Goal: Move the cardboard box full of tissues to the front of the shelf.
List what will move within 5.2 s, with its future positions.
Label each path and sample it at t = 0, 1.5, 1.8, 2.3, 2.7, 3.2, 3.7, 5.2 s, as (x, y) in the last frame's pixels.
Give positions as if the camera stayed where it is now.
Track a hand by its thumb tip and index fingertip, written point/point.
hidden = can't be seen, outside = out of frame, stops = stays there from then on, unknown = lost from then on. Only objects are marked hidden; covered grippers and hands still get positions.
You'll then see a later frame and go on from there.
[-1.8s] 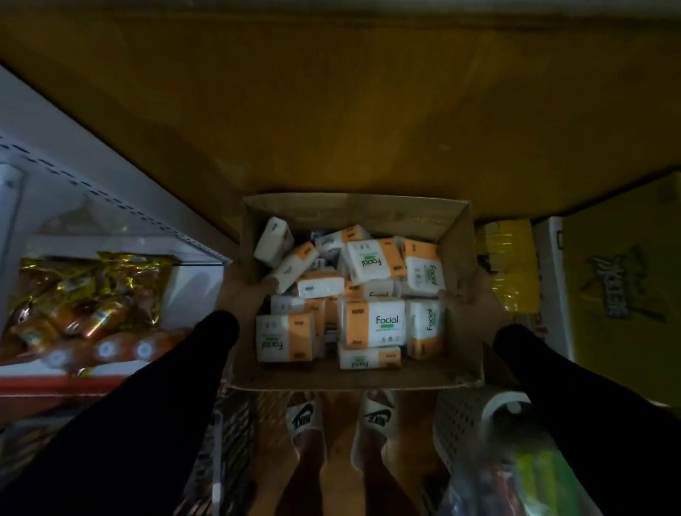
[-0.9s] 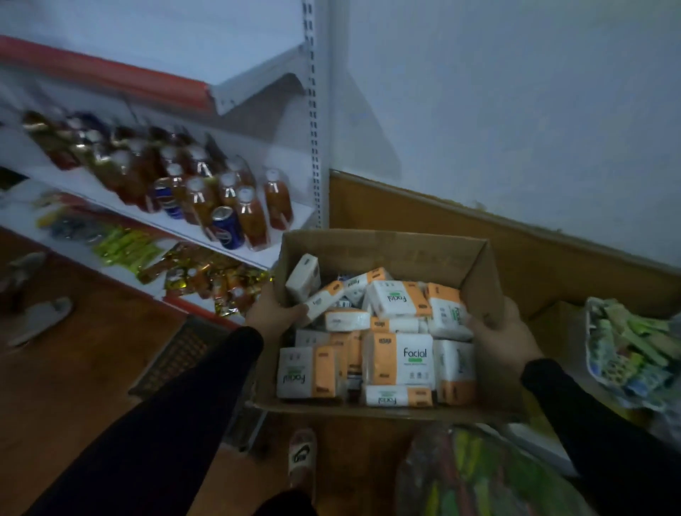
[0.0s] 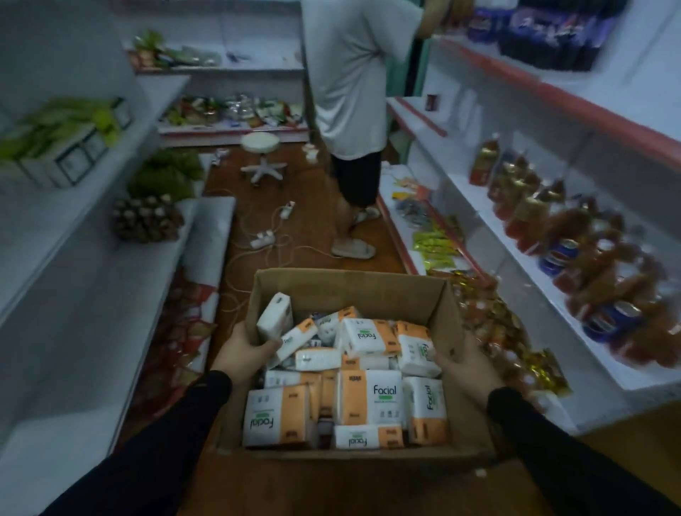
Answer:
open cardboard box: (354, 364) (243, 131) (242, 110) (249, 88) (263, 83) (265, 55) (250, 51) (257, 87)
left hand: (283, 339)/(261, 325) (209, 137)/(201, 141) (208, 113)/(196, 123) (224, 90)/(218, 100) (236, 86)/(228, 97) (241, 60)/(231, 64) (231, 55)/(224, 59) (243, 88)/(239, 91)
right hand: (426, 349)/(454, 328) (279, 132)/(291, 130) (273, 112)/(285, 112) (281, 93)/(292, 94) (287, 83)/(295, 86) (287, 61)/(293, 62) (272, 56)/(280, 58) (274, 87)/(280, 90)

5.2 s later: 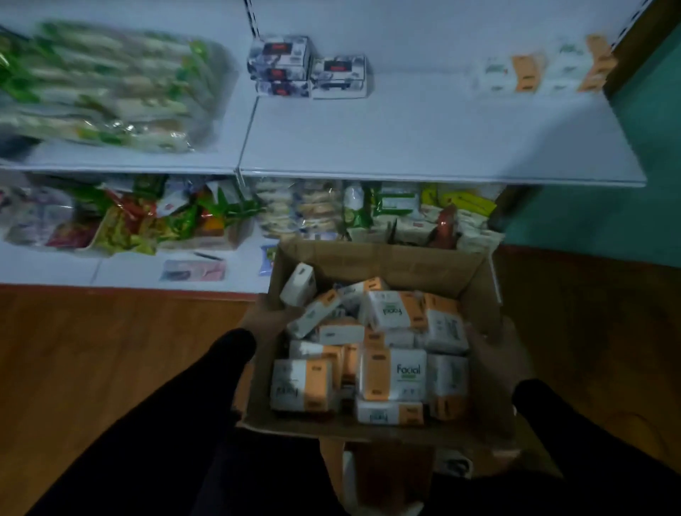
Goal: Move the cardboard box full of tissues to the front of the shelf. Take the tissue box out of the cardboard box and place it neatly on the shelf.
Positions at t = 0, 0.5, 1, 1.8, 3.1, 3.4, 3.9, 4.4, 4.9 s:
open cardboard box: (381, 343) (369, 356) (367, 369) (365, 353) stops
orange and white tissue pack: (393, 375) (393, 375) (393, 375) (393, 375) (401, 296) (450, 245) (541, 154) (573, 115) (571, 106)
left hand: (304, 311)/(288, 304) (307, 329)/(286, 322) (309, 346)/(296, 341) (317, 334)/(303, 328) (392, 293)/(380, 282) (432, 240)/(423, 231) (427, 159)/(405, 152) (436, 155)/(413, 139) (436, 154)/(413, 138)
right hand: (467, 323)/(487, 315) (441, 340)/(458, 333) (432, 350)/(446, 343) (417, 339)/(433, 335) (391, 327)/(413, 287) (425, 284)/(457, 236) (511, 165)/(540, 142) (534, 127)/(571, 103) (529, 118)/(563, 99)

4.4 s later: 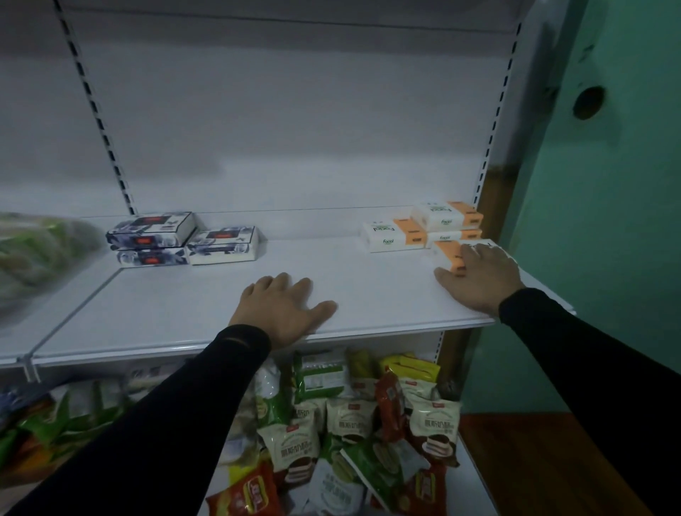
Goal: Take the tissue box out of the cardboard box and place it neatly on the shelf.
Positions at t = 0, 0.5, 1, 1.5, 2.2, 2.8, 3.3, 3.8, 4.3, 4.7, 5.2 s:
orange and white tissue pack: outside outside outside outside outside outside (486, 313) (422, 280) (412, 273) (410, 262) (409, 254)
left hand: (332, 304)/(309, 293) (331, 303)/(309, 292) (323, 324)/(296, 321) outside outside outside (316, 331)/(290, 299) (328, 313)/(303, 287) (327, 311)/(303, 288) stops
right hand: (436, 269)/(461, 247) (427, 260)/(453, 245) (434, 313)/(442, 274) outside outside outside (512, 299)/(517, 291) (438, 255)/(442, 244) (428, 277)/(420, 252) (380, 273)/(396, 252) (375, 259)/(391, 244)

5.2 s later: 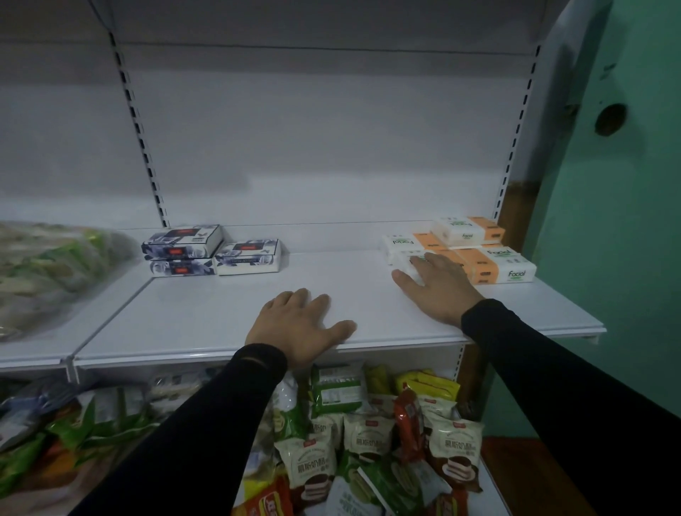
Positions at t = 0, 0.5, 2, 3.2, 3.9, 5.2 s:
orange and white tissue pack: outside outside outside outside (517, 299) (520, 289)
left hand: (351, 322)/(328, 304) (352, 324)/(328, 304) outside outside (363, 326)/(336, 318) (348, 357)/(329, 331)
right hand: (397, 272)/(412, 258) (445, 262)/(473, 263) outside outside/(360, 515) (490, 317)/(514, 286) (489, 369)/(493, 342)

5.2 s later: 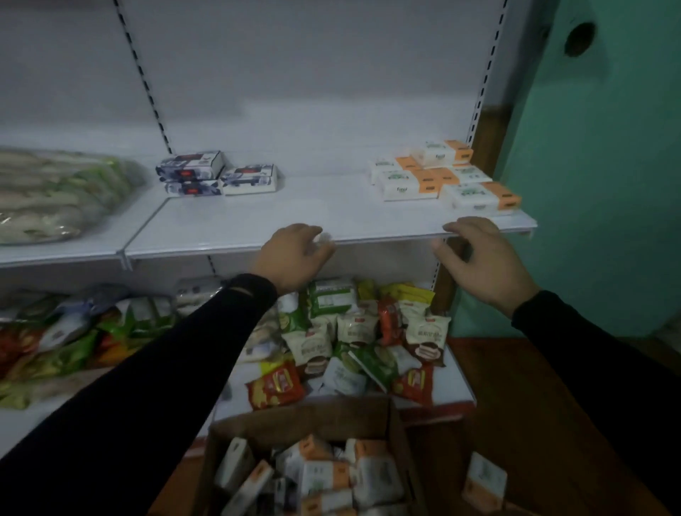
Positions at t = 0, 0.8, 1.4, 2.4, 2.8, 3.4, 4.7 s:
orange and white tissue pack: outside outside (324, 462) (358, 206) (346, 196) (344, 173) (347, 171)
left hand: (333, 241)/(319, 228) outside/(302, 491) (311, 464)/(307, 456) (299, 220)/(282, 227) (301, 221)/(286, 214) (301, 221)/(287, 214) (288, 473)/(284, 455)
right hand: (434, 243)/(442, 230) (336, 501)/(341, 498) (319, 451)/(336, 426) (332, 213)/(364, 200) (339, 199)/(338, 190) (323, 176)/(337, 184) (330, 467)/(336, 443)

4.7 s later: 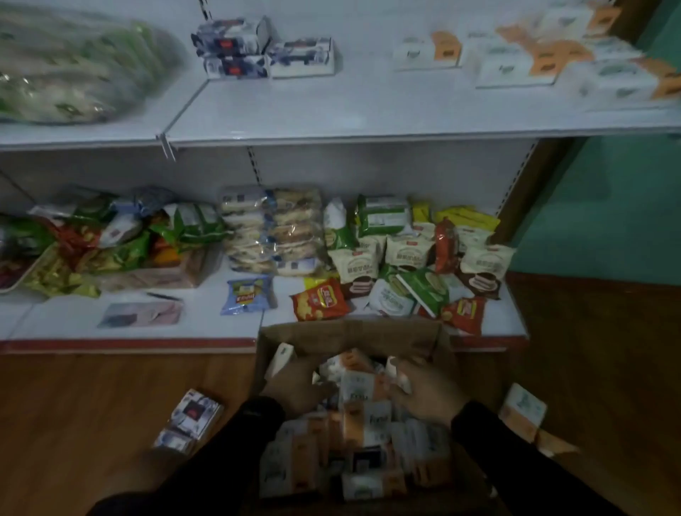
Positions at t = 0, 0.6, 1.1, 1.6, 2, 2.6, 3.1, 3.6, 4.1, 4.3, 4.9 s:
orange and white tissue pack: (368, 421) (366, 425) (383, 312) (509, 91) (524, 23) (426, 71) (433, 58) (437, 66) (437, 66) (437, 66) hidden
left hand: (340, 381)/(335, 364) (355, 416)/(350, 397) (356, 303)/(352, 305) (377, 95)/(367, 87) (382, 100)/(358, 114) (382, 99)/(359, 108) (382, 100)/(359, 109) (380, 105)/(359, 113) (370, 294)/(364, 271) (356, 363)/(348, 343) (352, 393)/(344, 373)
right hand: (382, 380)/(385, 359) (377, 416)/(372, 404) (372, 349)/(393, 293) (474, 138)/(521, 76) (486, 46)/(533, 6) (409, 56)/(436, 45) (395, 60)/(408, 62) (419, 69)/(428, 57) (398, 293)/(403, 275) (380, 367)/(391, 355) (368, 400)/(371, 389)

